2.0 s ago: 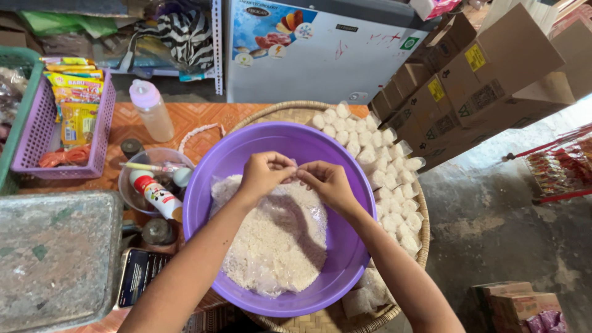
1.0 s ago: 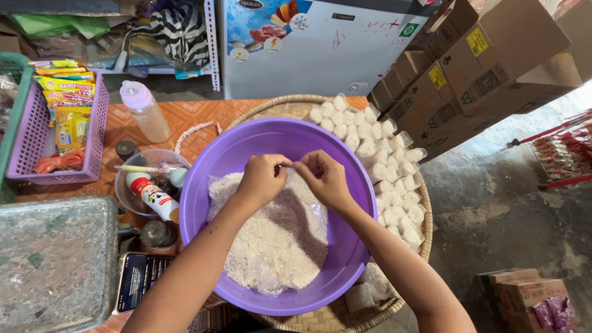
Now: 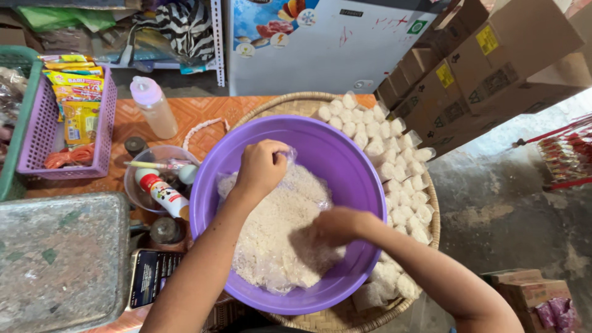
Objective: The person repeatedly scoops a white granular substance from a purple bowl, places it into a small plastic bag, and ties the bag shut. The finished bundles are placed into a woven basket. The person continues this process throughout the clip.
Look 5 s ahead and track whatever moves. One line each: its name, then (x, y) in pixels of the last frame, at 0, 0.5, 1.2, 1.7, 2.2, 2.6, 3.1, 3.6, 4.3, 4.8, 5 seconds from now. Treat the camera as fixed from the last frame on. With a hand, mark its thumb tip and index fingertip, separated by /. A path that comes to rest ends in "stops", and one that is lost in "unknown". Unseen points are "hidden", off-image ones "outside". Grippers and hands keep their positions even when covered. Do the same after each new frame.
small clear plastic bag: (288, 157) (276, 151) (293, 171) (295, 173) (295, 173) (294, 176) (289, 173) (282, 169) (291, 173) stops
left hand: (280, 152)/(286, 146) (271, 147)/(278, 143) (286, 173)/(295, 168) (289, 175)/(293, 172) (290, 172)/(294, 176) (286, 172)/(290, 165) (285, 167)/(288, 171) (275, 168)/(283, 163) (286, 175)/(293, 164) (286, 180)/(294, 171) (287, 177)/(292, 171)
right hand: (316, 237)/(318, 241) (269, 220)/(273, 214) (320, 131)/(313, 134) (317, 132)/(309, 136) (313, 140)/(305, 143) (308, 162)/(294, 164) (297, 168)/(295, 172) (268, 220)/(279, 231) (324, 123)/(313, 126) (314, 128)/(308, 134) (313, 134)/(306, 139)

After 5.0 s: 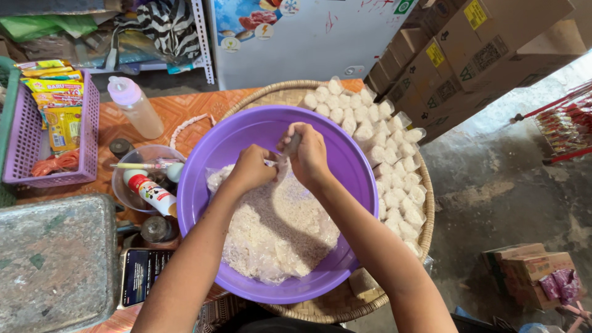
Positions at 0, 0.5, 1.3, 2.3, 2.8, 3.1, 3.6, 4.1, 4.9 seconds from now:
small clear plastic bag: (280, 169) (280, 171) (280, 158) (281, 162) (286, 167) (290, 171) (326, 89) (306, 95) (311, 101)
left hand: (275, 173)/(279, 166) (275, 167)/(278, 161) (287, 175)/(283, 148) (280, 174)/(282, 160) (285, 183)/(289, 164) (291, 191)/(295, 173) (281, 169)/(281, 158) (279, 158)/(278, 150) (266, 148)/(264, 145)
right hand: (297, 128)/(290, 133) (294, 169)/(277, 163) (302, 156)/(301, 151) (288, 169)/(294, 163) (299, 158)/(292, 152) (302, 173)/(303, 168) (335, 83)/(340, 81) (317, 85)/(316, 83) (320, 99)/(318, 98)

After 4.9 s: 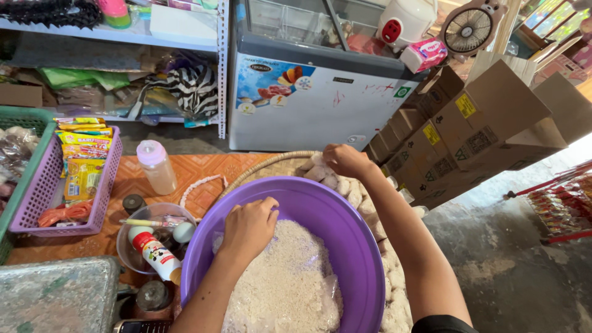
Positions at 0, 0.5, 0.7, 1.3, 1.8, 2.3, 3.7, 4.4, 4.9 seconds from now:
small clear plastic bag: hidden hidden hidden (288, 258) (286, 233) (283, 237) (282, 236) (266, 235) (276, 240)
left hand: (277, 212)/(274, 208) (261, 186)/(259, 177) (256, 182)/(257, 174) (276, 217)/(285, 212) (277, 223)/(280, 217) (280, 230)/(276, 224) (271, 235)/(277, 226) (261, 230)/(269, 223) (281, 243)/(279, 235)
right hand: (329, 163)/(327, 162) (295, 187)/(291, 184) (263, 248)/(265, 245) (287, 246)/(292, 249) (289, 236)/(288, 229) (292, 245)/(291, 241) (294, 231)/(292, 227) (277, 247)/(282, 266) (312, 188)/(309, 197)

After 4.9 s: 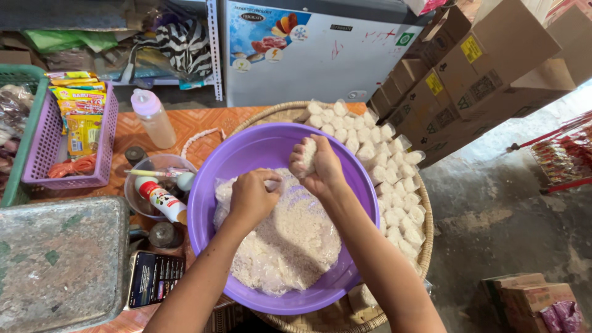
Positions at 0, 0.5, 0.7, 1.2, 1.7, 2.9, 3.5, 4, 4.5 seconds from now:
small clear plastic bag: (277, 186) (280, 184) (280, 185) (279, 183) (270, 180) (277, 179) (282, 179) (293, 180) (302, 181)
left hand: (281, 188)/(278, 181) (282, 189)/(280, 183) (281, 188)/(280, 181) (275, 187)/(278, 177) (267, 178)/(272, 171) (274, 177)/(277, 169) (291, 187)/(286, 159) (308, 194)/(306, 177) (310, 202)/(306, 194)
right hand: (310, 135)/(306, 143) (302, 137)/(291, 143) (298, 141)/(290, 147) (288, 161)/(278, 162) (269, 241)/(267, 228) (292, 165)/(287, 166) (293, 182)/(292, 178) (309, 181)/(307, 177) (322, 181)/(318, 177)

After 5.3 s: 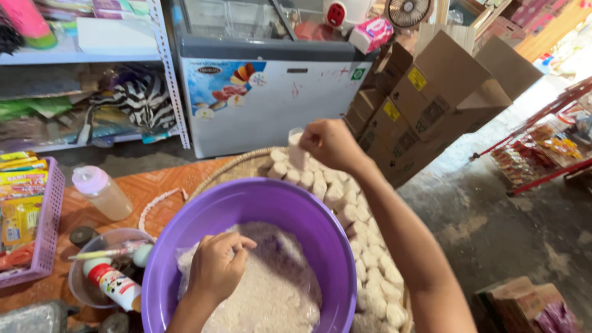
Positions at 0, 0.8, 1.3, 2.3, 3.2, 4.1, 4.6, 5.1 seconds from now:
left hand: (242, 249)/(241, 253) (207, 217)/(221, 225) (189, 214)/(207, 230) (235, 226)/(238, 217) (219, 232)/(228, 226) (231, 245)/(232, 230) (232, 245)/(233, 230) (234, 236)/(235, 226)
right hand: (303, 144)/(306, 142) (271, 140)/(278, 147) (213, 288)/(221, 278) (245, 243)/(242, 240) (252, 233)/(247, 215) (263, 210)/(255, 212) (250, 215)/(242, 223) (248, 243)/(233, 238)

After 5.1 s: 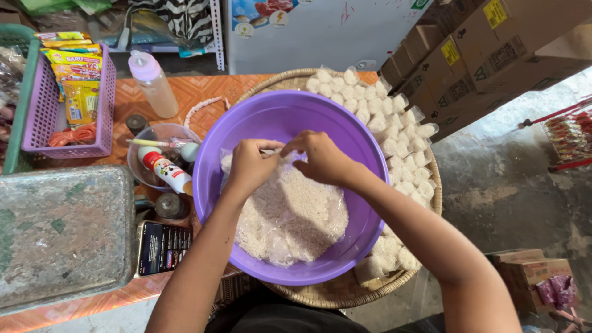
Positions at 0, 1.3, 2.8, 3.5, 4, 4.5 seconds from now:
small clear plastic bag: (280, 159) (296, 157) (291, 150) (295, 153) (302, 162) (301, 173)
left hand: (281, 153)/(283, 145) (312, 173)/(307, 153) (307, 161)/(298, 142) (306, 172)/(304, 153) (321, 180)/(310, 168) (312, 178)/(305, 172)
right hand: (296, 161)/(283, 153) (309, 143)/(307, 140) (313, 123)/(309, 125) (315, 151)/(303, 139) (322, 157)/(319, 153) (314, 167)/(301, 157)

